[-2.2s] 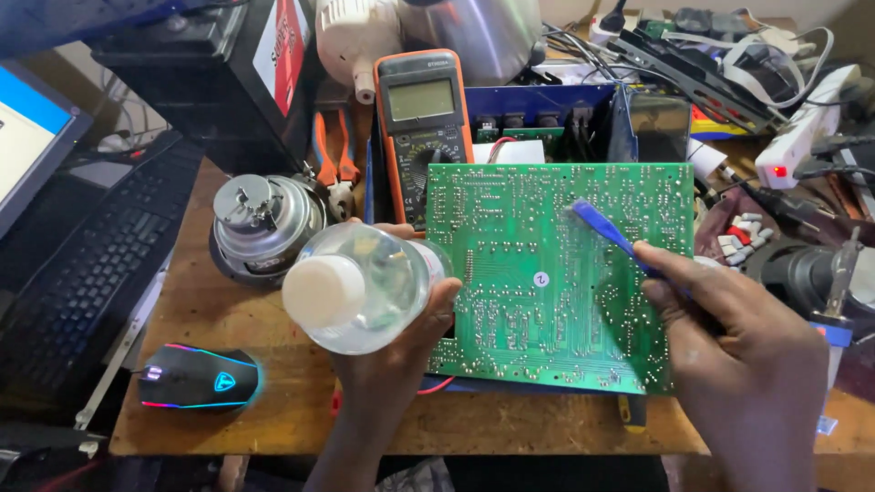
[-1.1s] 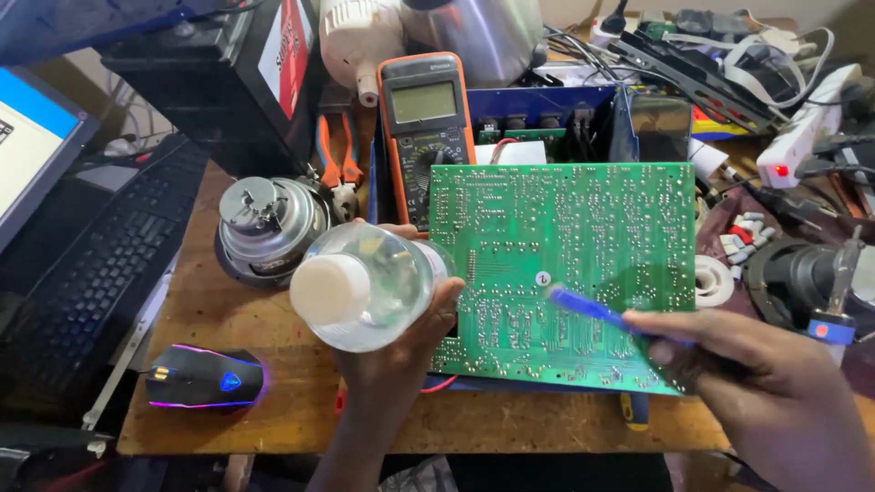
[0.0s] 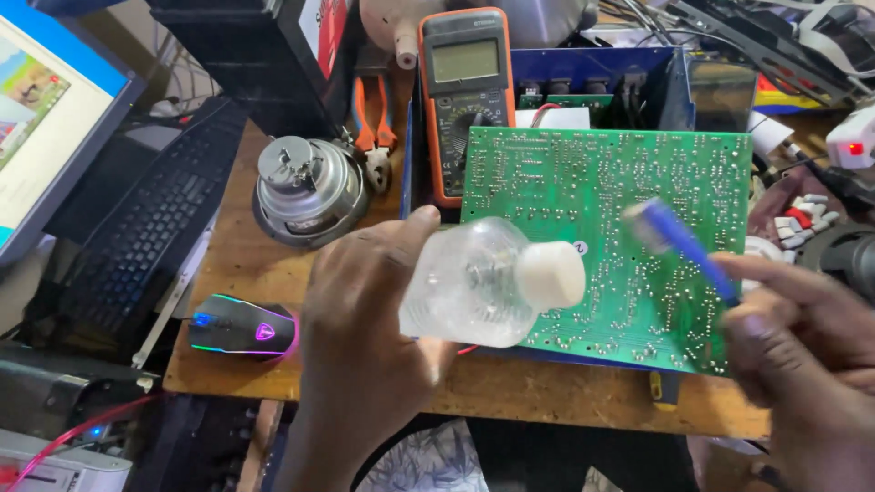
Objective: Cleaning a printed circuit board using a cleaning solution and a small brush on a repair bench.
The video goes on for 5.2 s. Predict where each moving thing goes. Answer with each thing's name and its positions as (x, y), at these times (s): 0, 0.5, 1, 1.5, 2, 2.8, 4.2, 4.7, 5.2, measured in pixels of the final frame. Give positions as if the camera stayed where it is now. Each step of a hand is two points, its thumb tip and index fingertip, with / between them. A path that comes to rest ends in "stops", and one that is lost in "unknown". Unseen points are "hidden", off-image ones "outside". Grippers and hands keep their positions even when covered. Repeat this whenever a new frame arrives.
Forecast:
clear plastic bottle with white cap: (476, 282) (392, 261) (382, 247) (378, 251) (381, 255) (386, 259) (435, 244) (379, 289) (361, 277)
blue toothbrush: (704, 262) (588, 321) (576, 340) (572, 336) (569, 333) (579, 333) (609, 286) (650, 287) (658, 314)
left hand: (430, 310)/(428, 215) (364, 304)/(411, 213) (349, 269)/(418, 200) (347, 272)/(414, 205) (363, 280)/(419, 214) (354, 285)/(420, 215) (460, 310)/(397, 228) (368, 324)/(415, 229) (366, 311)/(414, 217)
right hand: (744, 310)/(724, 258) (608, 357)/(587, 317) (580, 363)/(568, 318) (575, 361)/(562, 316) (569, 360)/(555, 317) (583, 361)/(569, 310) (654, 321)/(616, 273) (671, 315)/(656, 270) (672, 336)/(660, 298)

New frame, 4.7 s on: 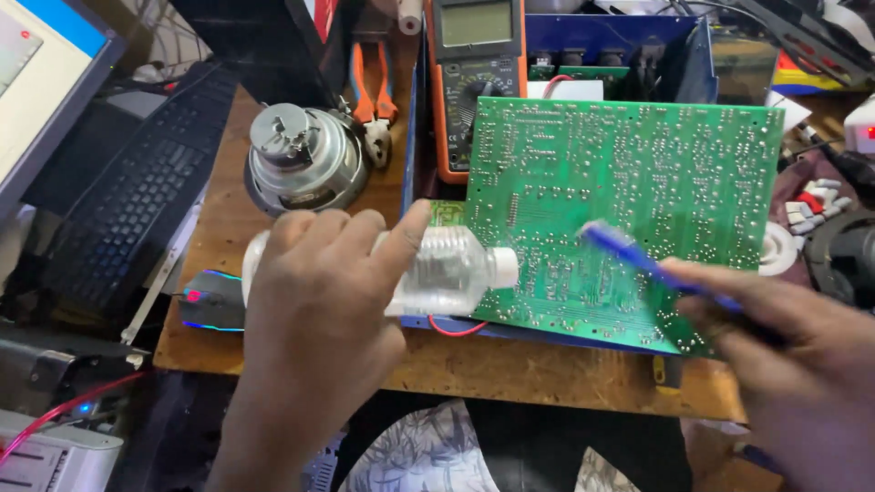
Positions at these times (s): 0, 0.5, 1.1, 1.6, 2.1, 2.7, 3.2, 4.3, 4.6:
clear plastic bottle with white cap: (383, 271) (363, 258) (359, 290) (431, 249) (421, 174) (419, 204) (423, 231) (429, 246) (427, 247)
blue toothbrush: (664, 277) (672, 306) (619, 312) (600, 318) (585, 328) (598, 347) (663, 364) (640, 324) (705, 327)
left hand: (369, 308)/(423, 208) (367, 293)/(421, 196) (322, 323)/(406, 231) (391, 304)/(418, 189) (488, 256)/(399, 126) (497, 270)/(432, 184) (505, 267)/(438, 175) (513, 272)/(447, 180) (513, 272)/(445, 179)
right hand: (686, 307)/(672, 261) (685, 329)/(675, 289) (635, 345)/(615, 308) (627, 355)/(605, 316) (613, 371)/(587, 328) (636, 382)/(599, 346) (701, 397)/(660, 364) (672, 362)/(644, 324) (736, 366)/(704, 330)

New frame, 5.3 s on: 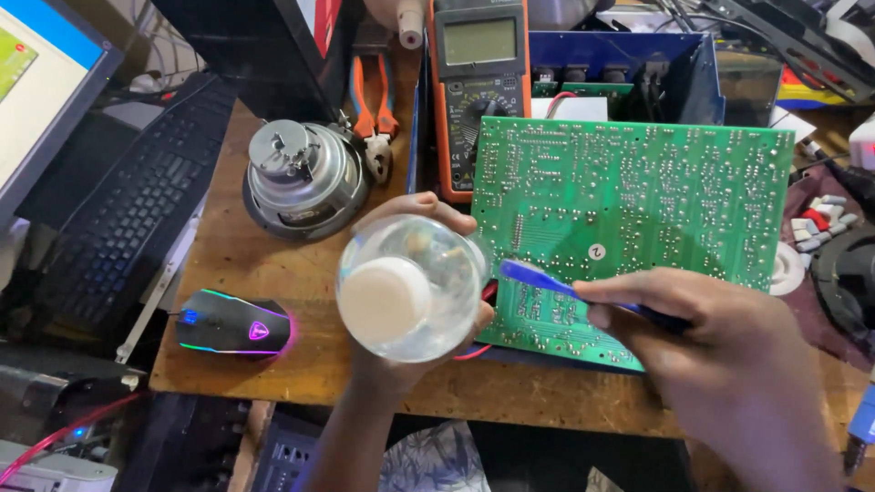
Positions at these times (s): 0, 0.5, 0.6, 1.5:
clear plastic bottle with white cap: (412, 286) (396, 277) (392, 281) (393, 314)
blue toothbrush: (577, 292) (563, 279) (615, 292) (594, 304)
left hand: (490, 312)/(423, 210) (470, 303)/(406, 213) (466, 306)/(401, 213) (470, 330)/(403, 239)
right hand: (596, 320)/(579, 294) (579, 306)/(559, 274) (637, 314)/(615, 293) (619, 339)/(595, 303)

